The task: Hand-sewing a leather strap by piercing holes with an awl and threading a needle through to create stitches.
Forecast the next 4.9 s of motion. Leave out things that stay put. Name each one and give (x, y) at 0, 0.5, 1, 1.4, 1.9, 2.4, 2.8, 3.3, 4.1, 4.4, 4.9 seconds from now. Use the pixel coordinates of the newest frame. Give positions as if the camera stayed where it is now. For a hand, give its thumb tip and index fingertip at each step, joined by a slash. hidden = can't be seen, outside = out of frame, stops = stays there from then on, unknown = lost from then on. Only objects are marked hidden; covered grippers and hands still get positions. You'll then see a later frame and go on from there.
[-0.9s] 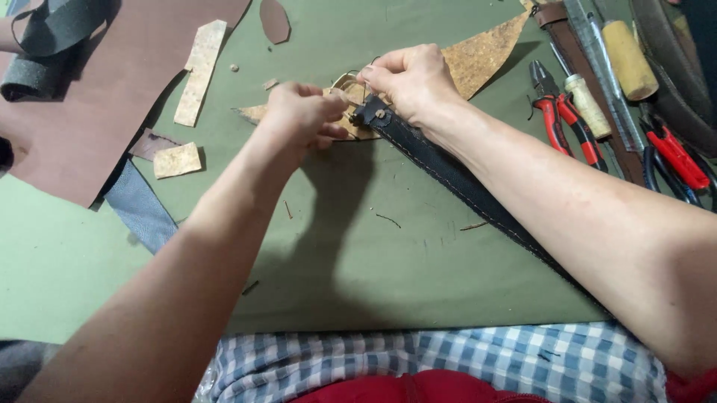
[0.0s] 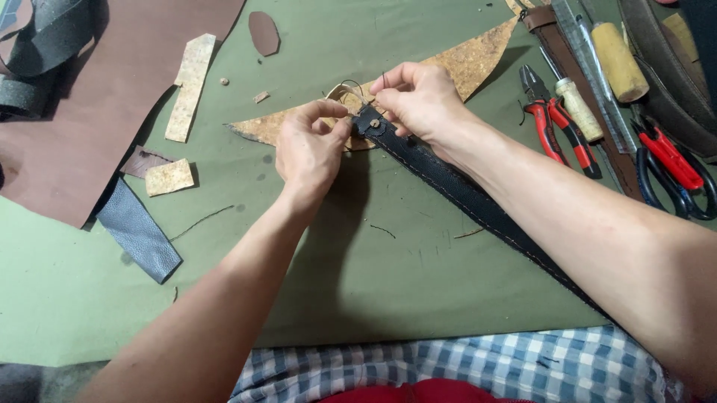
small brown leather strip: (339, 110) (338, 104) (339, 104) (333, 106) (344, 77) (375, 72) (396, 54) (402, 37) (412, 18) (416, 12) (446, 51)
black sewing thread: (358, 86) (389, 102) (389, 102) (377, 101) (360, 101) (371, 97) (390, 92) (412, 97) (373, 33) (351, 33) (275, 88)
left hand: (343, 124)/(348, 120) (354, 133)/(356, 118) (352, 138)/(356, 125) (350, 137)/(353, 133) (355, 136)/(352, 139) (353, 135)/(355, 132) (351, 138)/(355, 131) (388, 97)/(387, 64) (366, 35)/(375, 38) (325, 14)/(321, 26) (225, 66)/(212, 52)
right hand: (380, 98)/(375, 94) (495, 61)/(499, 38) (416, 39)/(411, 39) (336, 108)/(351, 109) (346, 86)/(355, 90) (376, 76)/(386, 81) (391, 57)/(407, 63) (400, 38)/(415, 50) (404, 3)/(391, 33) (425, 1)/(419, 25) (443, 57)/(453, 67)

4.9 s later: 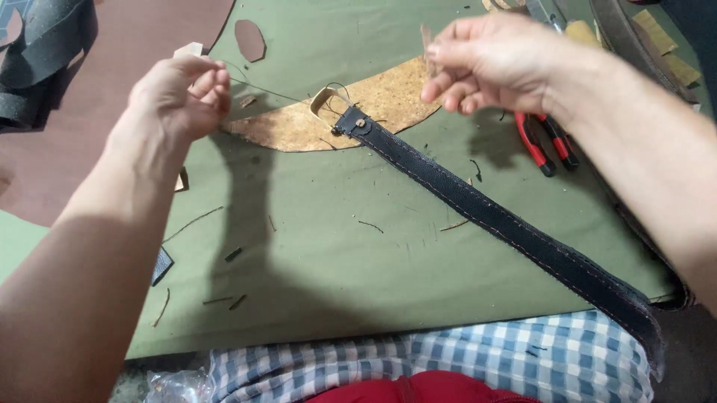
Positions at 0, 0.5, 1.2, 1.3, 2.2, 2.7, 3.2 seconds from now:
small brown leather strip: (428, 50) (400, 101) (388, 120) (387, 118) (340, 106) (366, 64) (378, 45)
black sewing thread: (263, 90) (240, 78) stops
left hand: (214, 71)/(202, 57) (268, 82)/(272, 54) (379, 128)/(385, 130) (377, 127)/(383, 131) (337, 121)/(344, 101) (365, 82)/(372, 67) (382, 57)/(381, 50)
right hand: (425, 56)/(435, 66) (403, 112)/(402, 118) (392, 122)/(395, 120) (401, 120)/(397, 115) (535, 92)/(526, 88) (508, 107)/(510, 96) (518, 96)/(525, 90)

